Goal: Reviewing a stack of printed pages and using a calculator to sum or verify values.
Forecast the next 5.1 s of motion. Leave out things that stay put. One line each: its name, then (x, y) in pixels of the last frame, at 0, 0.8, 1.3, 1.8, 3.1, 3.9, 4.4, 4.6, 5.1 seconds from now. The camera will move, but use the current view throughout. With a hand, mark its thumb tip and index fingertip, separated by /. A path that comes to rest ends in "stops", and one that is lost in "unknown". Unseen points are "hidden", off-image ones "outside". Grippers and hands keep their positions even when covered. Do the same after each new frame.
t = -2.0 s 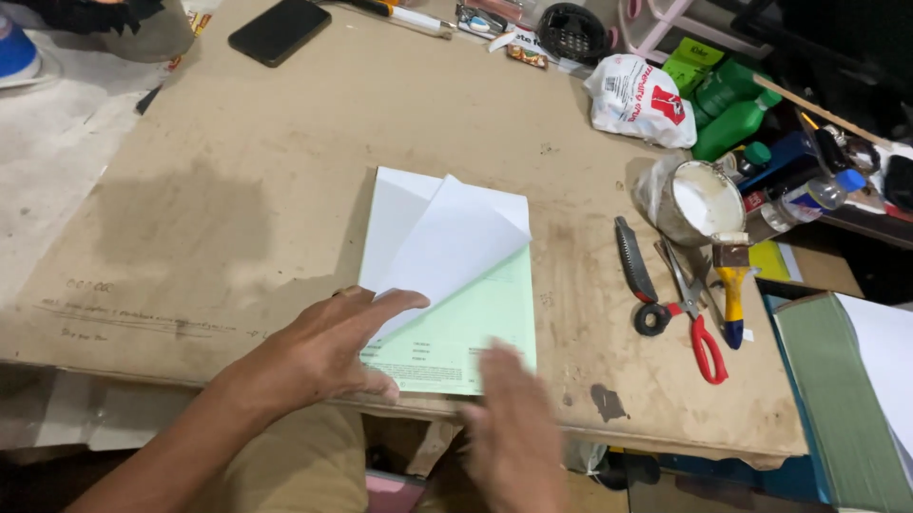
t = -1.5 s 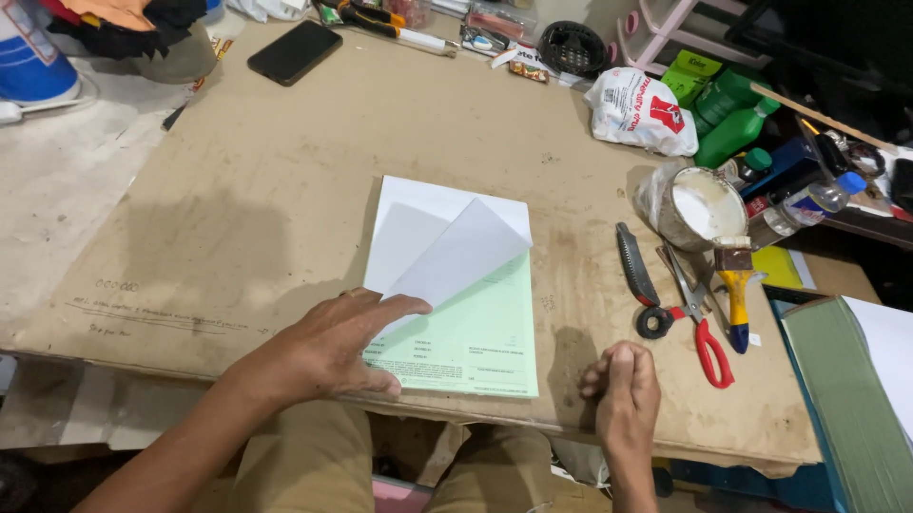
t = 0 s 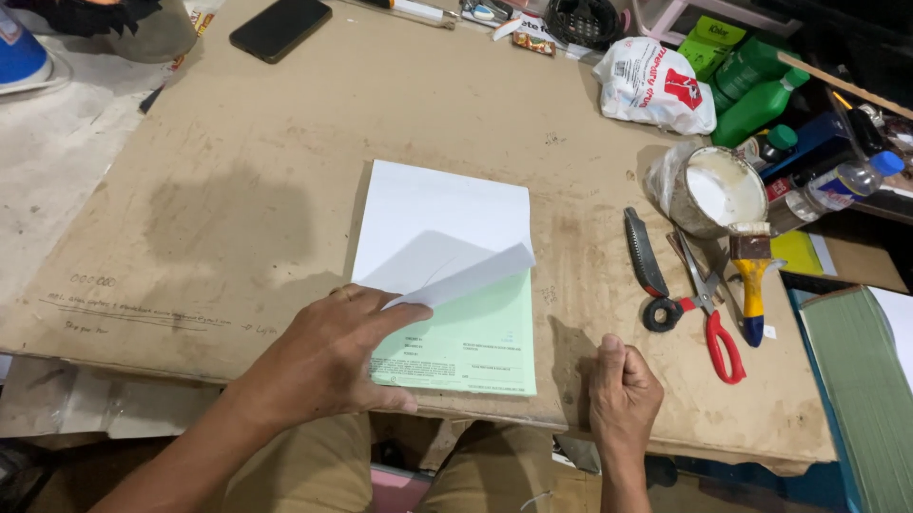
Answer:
pad of white and green printed pages: (445, 278) (444, 279) (445, 276) (447, 277) (453, 280) (448, 284) (455, 282) (459, 291) (486, 295)
gray and red utility knife: (645, 255) (645, 255) (645, 255) (645, 255) (625, 262) (614, 268) (621, 272) (627, 273) (630, 272)
left hand: (411, 412)/(424, 311) (406, 404)/(422, 312) (414, 402)/(420, 311) (423, 344)/(412, 330) (424, 390)/(417, 329) (421, 390)/(414, 335) (444, 407)/(452, 371) (507, 409)/(508, 376) (518, 401)/(520, 369)
right hand: (611, 340)/(619, 390) (608, 341)/(614, 392) (605, 339)/(594, 336) (606, 338)/(599, 333) (618, 288)/(633, 271) (613, 291)/(629, 276) (620, 296)/(631, 279) stops

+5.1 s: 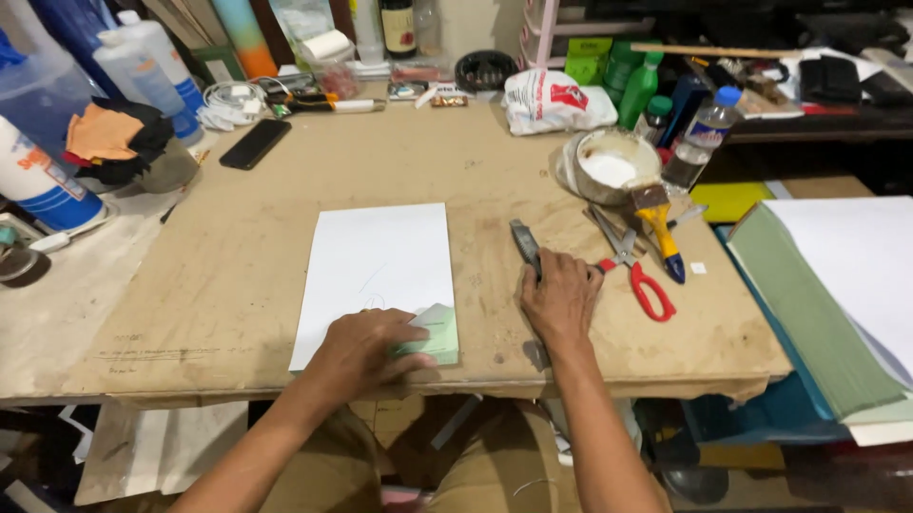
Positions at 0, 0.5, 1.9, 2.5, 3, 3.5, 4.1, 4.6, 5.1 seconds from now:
pad of white and green printed pages: (378, 282) (372, 287) hidden hidden hidden (392, 286) (358, 276) stops
black calculator: hidden hidden hidden (448, 55) (479, 65) (445, 93) (480, 306) stops
coiled black belt: (486, 70) (486, 70) (476, 67) (405, 69) (381, 101) stops
left hand: (422, 362)/(425, 338) (407, 352)/(419, 337) unknown
right hand: (529, 271)/(539, 254) (532, 273)/(538, 249) (466, 85)/(472, 70) (399, 105)/(401, 94) (468, 84)/(501, 69) (459, 125)/(463, 85) (472, 350)/(505, 312) (493, 351)/(526, 318) (566, 311)/(550, 324)

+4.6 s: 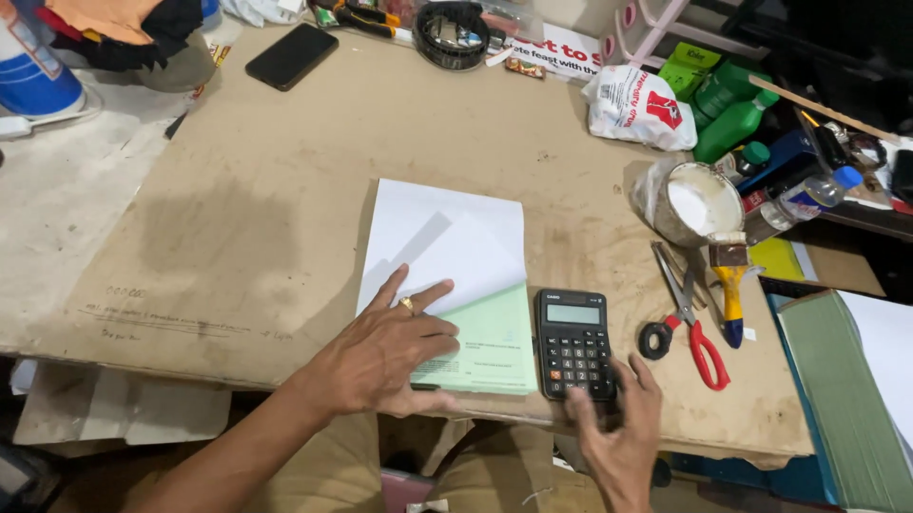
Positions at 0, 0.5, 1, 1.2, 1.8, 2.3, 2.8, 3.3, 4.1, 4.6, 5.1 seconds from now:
left hand: (454, 402)/(447, 356) (456, 394)/(449, 361) (456, 394)/(448, 360) (457, 393)/(447, 359) (459, 391)/(448, 360) (463, 387)/(447, 364) (466, 381)/(465, 359) (471, 384)/(474, 361) stops
right hand: (575, 393)/(609, 360) (664, 371)/(633, 373) (577, 393)/(561, 377) (586, 391)/(571, 372) (607, 384)/(595, 366) (622, 386)/(607, 373) (625, 386)/(609, 374) (626, 384)/(609, 375) (657, 364)/(632, 352) (619, 383)/(599, 374) (624, 385)/(604, 379)

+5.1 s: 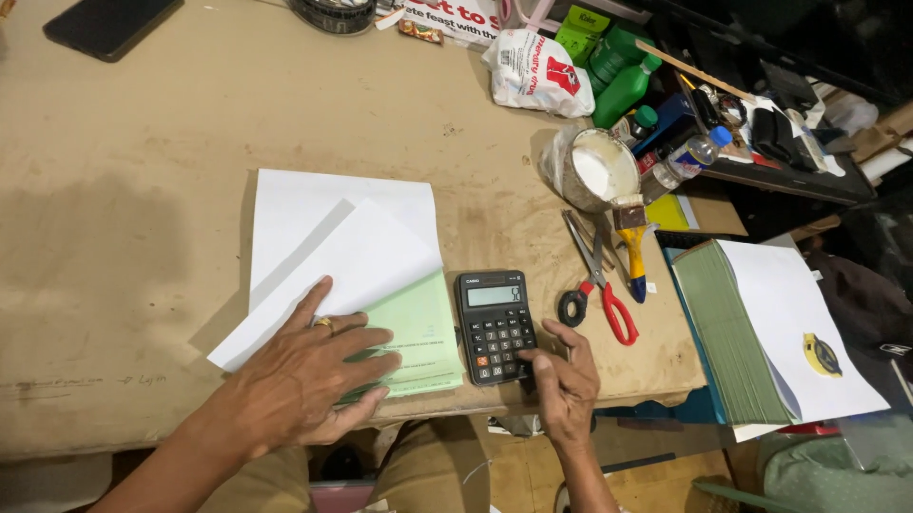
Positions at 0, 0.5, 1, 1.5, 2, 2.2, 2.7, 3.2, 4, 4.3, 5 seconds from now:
left hand: (383, 390)/(390, 371) (379, 366)/(381, 364) (334, 337)/(373, 307) (342, 338)/(360, 305) (318, 303)/(331, 276) (320, 303)/(335, 271) (343, 341)/(389, 299) (392, 373)/(381, 338) (394, 377)/(390, 340) (393, 377)/(388, 341) (393, 388)/(389, 345)
right hand: (542, 360)/(523, 356) (548, 352)/(531, 355) (558, 345)/(545, 337) (558, 354)/(538, 351) (543, 355)/(526, 355) (561, 352)/(542, 348) (558, 352)/(539, 348) (549, 356)/(530, 346) (547, 353)/(529, 343) (548, 354)/(529, 343) (530, 361)/(514, 354)

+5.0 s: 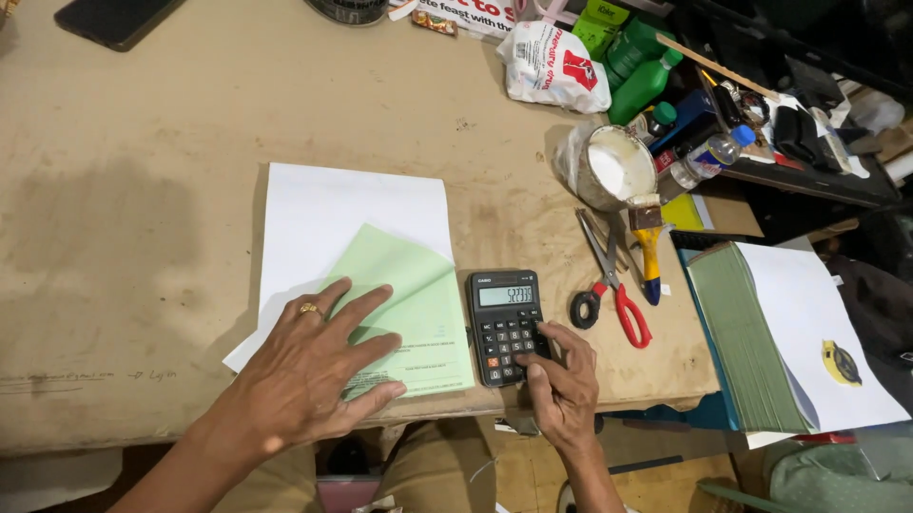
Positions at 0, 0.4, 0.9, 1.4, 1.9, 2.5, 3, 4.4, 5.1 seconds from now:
left hand: (397, 392)/(393, 348) (396, 412)/(392, 353) (394, 400)/(386, 356) (392, 406)/(390, 351) (393, 407)/(389, 351) (391, 406)/(390, 351) (392, 410)/(391, 351) (391, 411)/(388, 353) (387, 398)/(379, 357)
right hand: (539, 367)/(521, 358) (567, 355)/(545, 344) (578, 356)/(556, 344) (579, 367)/(559, 358) (586, 374)/(568, 354) (566, 385)/(551, 366) (579, 424)/(562, 394) (527, 403)/(519, 374) (507, 389)/(494, 362)

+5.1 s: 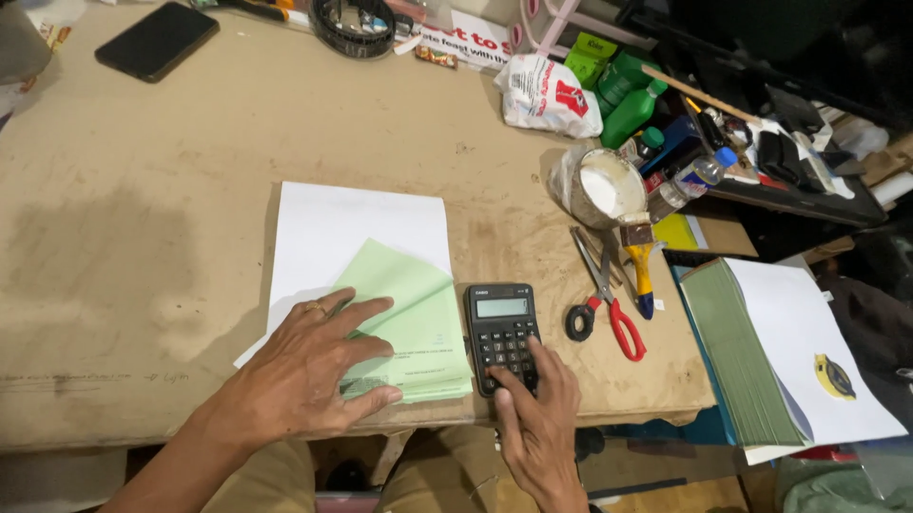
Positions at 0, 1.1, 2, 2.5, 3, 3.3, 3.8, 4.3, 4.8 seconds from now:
left hand: (392, 401)/(384, 363) (396, 374)/(399, 313) (326, 358)/(395, 304) (350, 337)/(364, 323) (358, 348)/(356, 323) (363, 353)/(355, 331) stops
right hand: (506, 395)/(493, 370) (576, 361)/(561, 347) (612, 374)/(583, 389) (559, 377)/(537, 364) (574, 361)/(564, 346) (574, 356)/(547, 357) (552, 381)/(535, 380) (594, 373)/(567, 368) (600, 373)/(569, 368)

